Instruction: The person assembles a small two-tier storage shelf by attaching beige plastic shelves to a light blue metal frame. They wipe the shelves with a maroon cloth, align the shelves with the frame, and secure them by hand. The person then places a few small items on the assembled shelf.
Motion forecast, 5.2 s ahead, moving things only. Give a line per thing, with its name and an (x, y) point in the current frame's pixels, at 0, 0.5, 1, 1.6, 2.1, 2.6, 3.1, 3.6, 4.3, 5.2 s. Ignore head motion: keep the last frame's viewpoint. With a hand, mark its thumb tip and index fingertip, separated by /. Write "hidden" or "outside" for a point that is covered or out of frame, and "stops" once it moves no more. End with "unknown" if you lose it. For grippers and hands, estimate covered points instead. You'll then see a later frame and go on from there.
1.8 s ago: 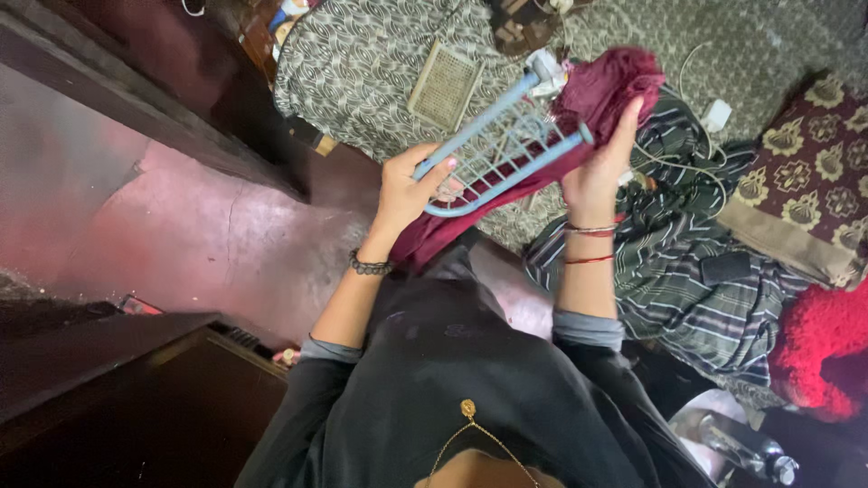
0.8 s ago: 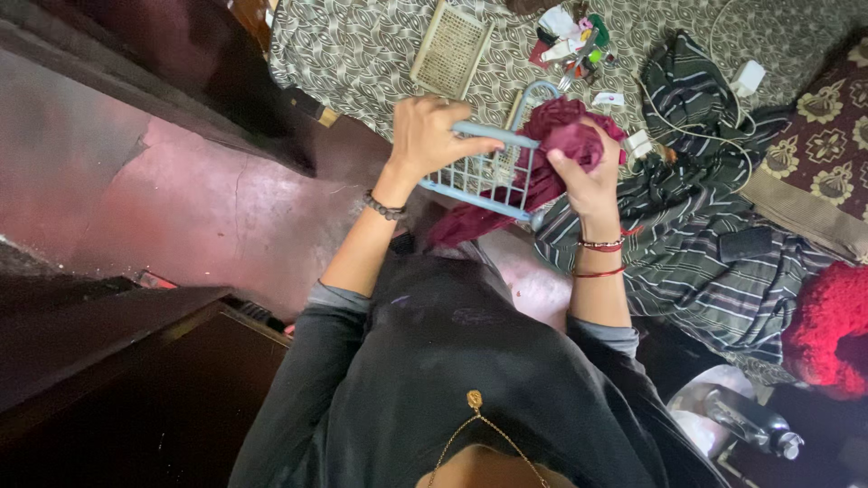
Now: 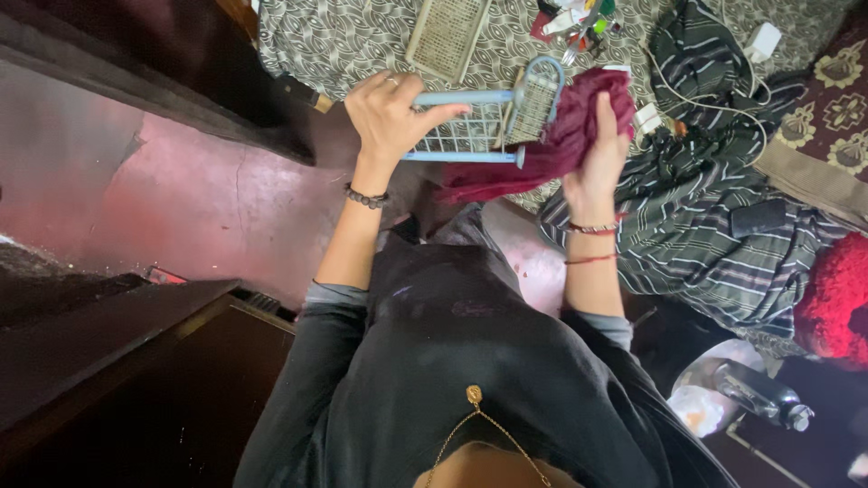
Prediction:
light blue metal side frame: (454, 129) (459, 120) (475, 83) (484, 160) (489, 138) (470, 151) (468, 93) (483, 94) (510, 110) (502, 109)
maroon cloth: (576, 125) (526, 156) (518, 160) (493, 94) (528, 83) (479, 80) (497, 138) (577, 120) (605, 158) (626, 123)
beige perforated plastic shelf: (449, 34) (449, 34) (449, 34) (449, 34) (449, 34) (449, 34) (449, 34) (449, 34) (449, 34) (402, 63)
left hand: (470, 108)/(413, 98) (469, 107)/(412, 103) (428, 75)/(447, 64) (495, 129)/(489, 109) (478, 134)/(491, 101) (474, 142)/(480, 90) (455, 104)/(443, 59) (468, 103)/(453, 68) (476, 91)/(487, 87) (414, 95)/(416, 71)
right hand: (602, 99)/(599, 85) (533, 140)/(529, 133) (529, 164)/(540, 151) (497, 115)/(516, 63) (536, 87)/(539, 69) (473, 113)/(483, 61) (502, 112)/(488, 117) (602, 104)/(604, 90) (646, 156)/(636, 150) (681, 109)/(651, 96)

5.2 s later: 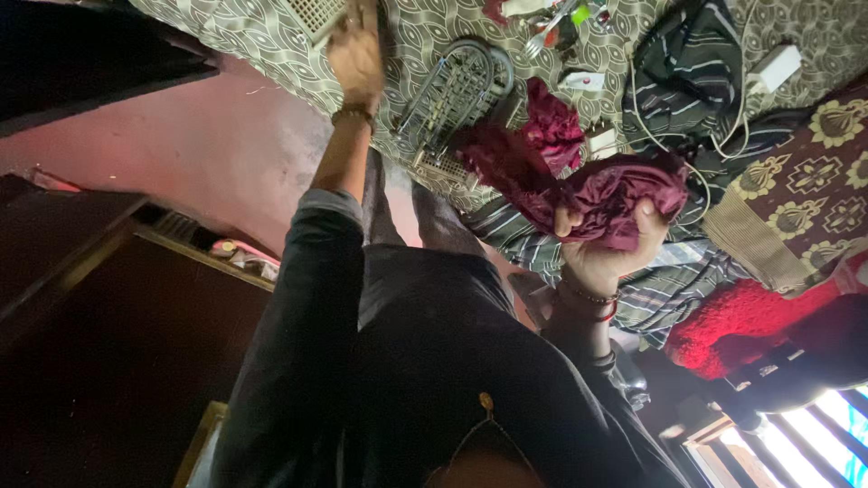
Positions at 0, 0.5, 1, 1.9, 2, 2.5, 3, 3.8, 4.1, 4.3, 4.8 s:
maroon cloth: (590, 192) (625, 202) (539, 16) (541, 57) (541, 61) (542, 83) (515, 110) (449, 73) (479, 50) (518, 43) (443, 58)
beige perforated plastic shelf: (323, 11) (320, 28) (299, 229) (317, 311) (308, 332) (244, 339) (238, 369) outside outside outside outside
left hand: (357, 22)/outside (374, 32)/(364, 27) (356, 76)/(382, 60) (359, 96)/(390, 94) (353, 93)/(387, 91) (354, 144)/(342, 109) (355, 161)/(342, 115) (369, 200)/(343, 141) (357, 209)/(349, 149) (345, 216)/(338, 157) (359, 198)/(339, 132)
right hand: (654, 204)/(628, 165) (733, 234)/(676, 191) (552, 49)/(591, 17) (591, 71)/(530, 4) (599, 107)/(527, 28) (534, 70)/(506, 26) (515, 63)/(488, 23) (428, 63)/(453, 58) (468, 49)/(485, 40) outside (449, 93)/(447, 67)

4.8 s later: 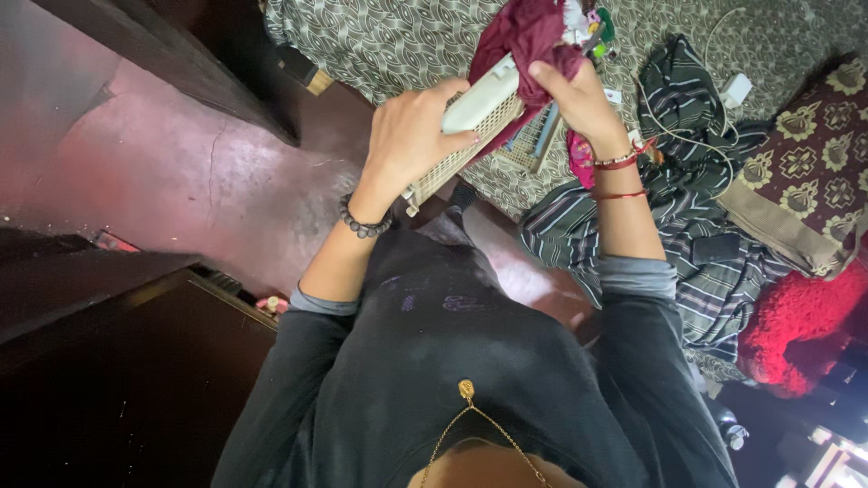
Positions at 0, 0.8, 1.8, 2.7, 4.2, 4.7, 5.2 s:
maroon cloth: (526, 47) (514, 69) (522, 105) (491, 93) (485, 103) (503, 110) (490, 132)
beige perforated plastic shelf: (469, 125) (462, 130) (489, 133) (460, 125) (443, 110) (449, 109) (455, 125)
left hand: (472, 137)/(464, 83) (474, 130)/(473, 76) (481, 149)/(449, 147) (453, 144)/(437, 144) (428, 145)/(413, 142) (433, 145)/(412, 147) (439, 160)/(416, 158)
right hand: (533, 67)/(525, 59) (522, 82)/(524, 69) (526, 126)/(522, 117) (494, 106)/(496, 95) (517, 90)/(506, 90) (540, 106)/(529, 82) (507, 110)/(500, 107)

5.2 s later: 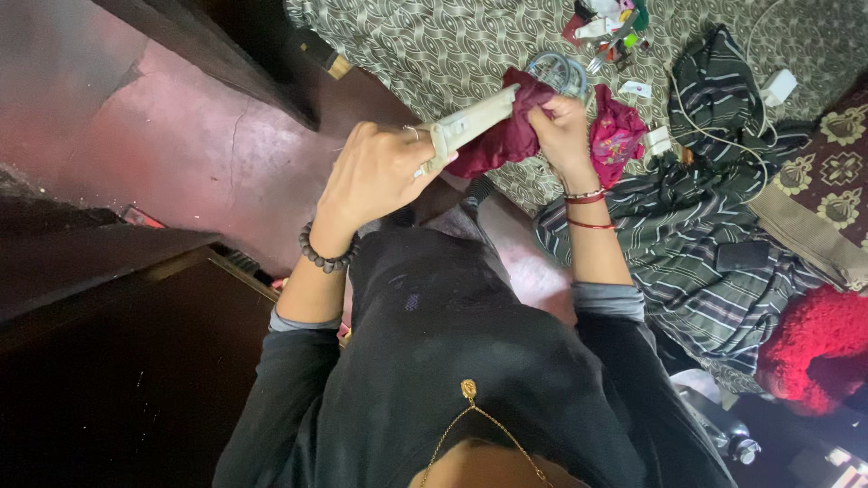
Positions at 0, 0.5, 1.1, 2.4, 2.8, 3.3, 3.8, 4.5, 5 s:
maroon cloth: (507, 129) (497, 113) (505, 117) (554, 95) (459, 88) (585, 75) (436, 102) (459, 104) (623, 66)
beige perforated plastic shelf: (469, 125) (462, 129) (465, 134) (465, 100) (499, 95) (502, 101) (494, 64) (505, 66) (503, 78)
left hand: (451, 161)/(428, 158) (449, 161)/(435, 160) (456, 163)/(447, 158) (441, 130)/(409, 143) (468, 132)/(452, 139) (469, 129)/(466, 120) (448, 131)/(427, 148) (462, 133)/(457, 124) (460, 103)/(462, 90)
right hand: (526, 107)/(519, 103) (509, 95)/(512, 103) (513, 106)/(511, 106) (610, 63)/(600, 52) (463, 117)/(463, 79) (621, 56)/(612, 42) (450, 140)/(438, 113) (472, 132)/(460, 116) (719, 12)/outside

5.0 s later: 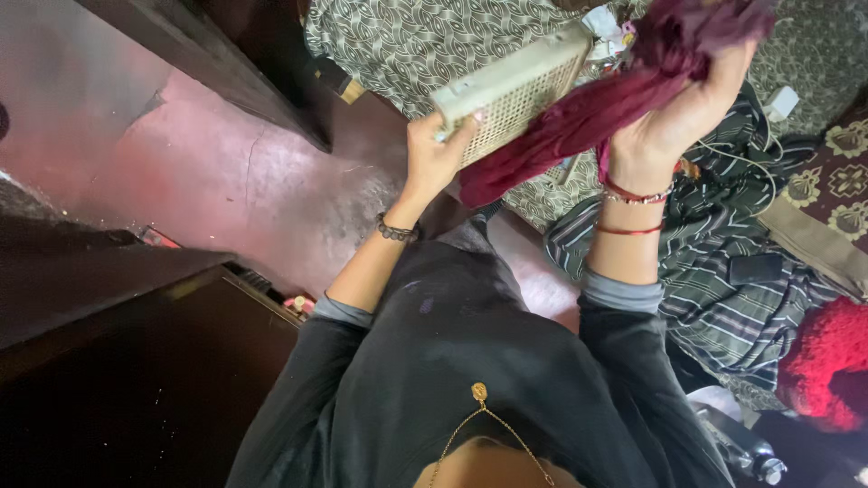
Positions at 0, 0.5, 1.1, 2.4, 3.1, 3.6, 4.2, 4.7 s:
maroon cloth: (631, 81) (506, 30) (505, 41) (425, 140) (507, 180) (534, 172) (578, 103) (502, 77)
beige perforated plastic shelf: (515, 95) (512, 98) (496, 103) (487, 81) (508, 92) (492, 120) (489, 104) (492, 125)
left hand: (473, 118)/(475, 106) (433, 92)/(459, 94) (424, 88)/(450, 93) (398, 82)/(424, 89) (433, 90)/(476, 93) (453, 32)/(453, 9) (438, 35)/(431, 62) (465, 68)/(445, 94)
right hand: (721, 30)/(724, 7) (493, 86)/(519, 35) (504, 113)/(507, 86) (431, 159)/(431, 145) (503, 137)/(504, 129) (510, 160)/(511, 149) (599, 69)/(599, 70) (500, 98)/(503, 81)

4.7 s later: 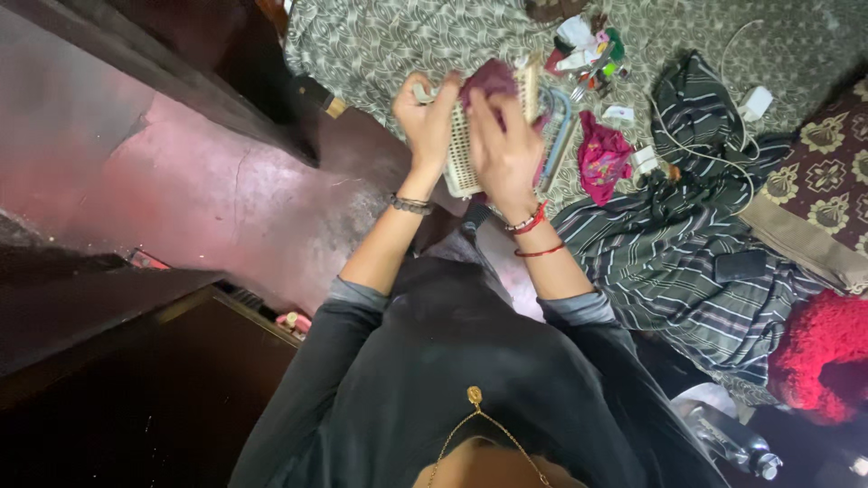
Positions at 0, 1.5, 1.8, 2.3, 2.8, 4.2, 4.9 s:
maroon cloth: (488, 87) (524, 179) (531, 179) hidden hidden (494, 161) (560, 89)
beige perforated plastic shelf: (481, 133) (525, 85) (475, 93) (435, 124) (468, 111) (511, 100) (520, 98)
left hand: (452, 78)/(434, 104) (479, 165)/(439, 82) (446, 108)/(443, 75) (427, 140)/(415, 104) (455, 139)/(446, 102) (483, 118)/(478, 67) (504, 138)/(518, 65)
right hand: (488, 107)/(489, 90) (585, 116)/(594, 92) (556, 133)/(565, 118) unknown

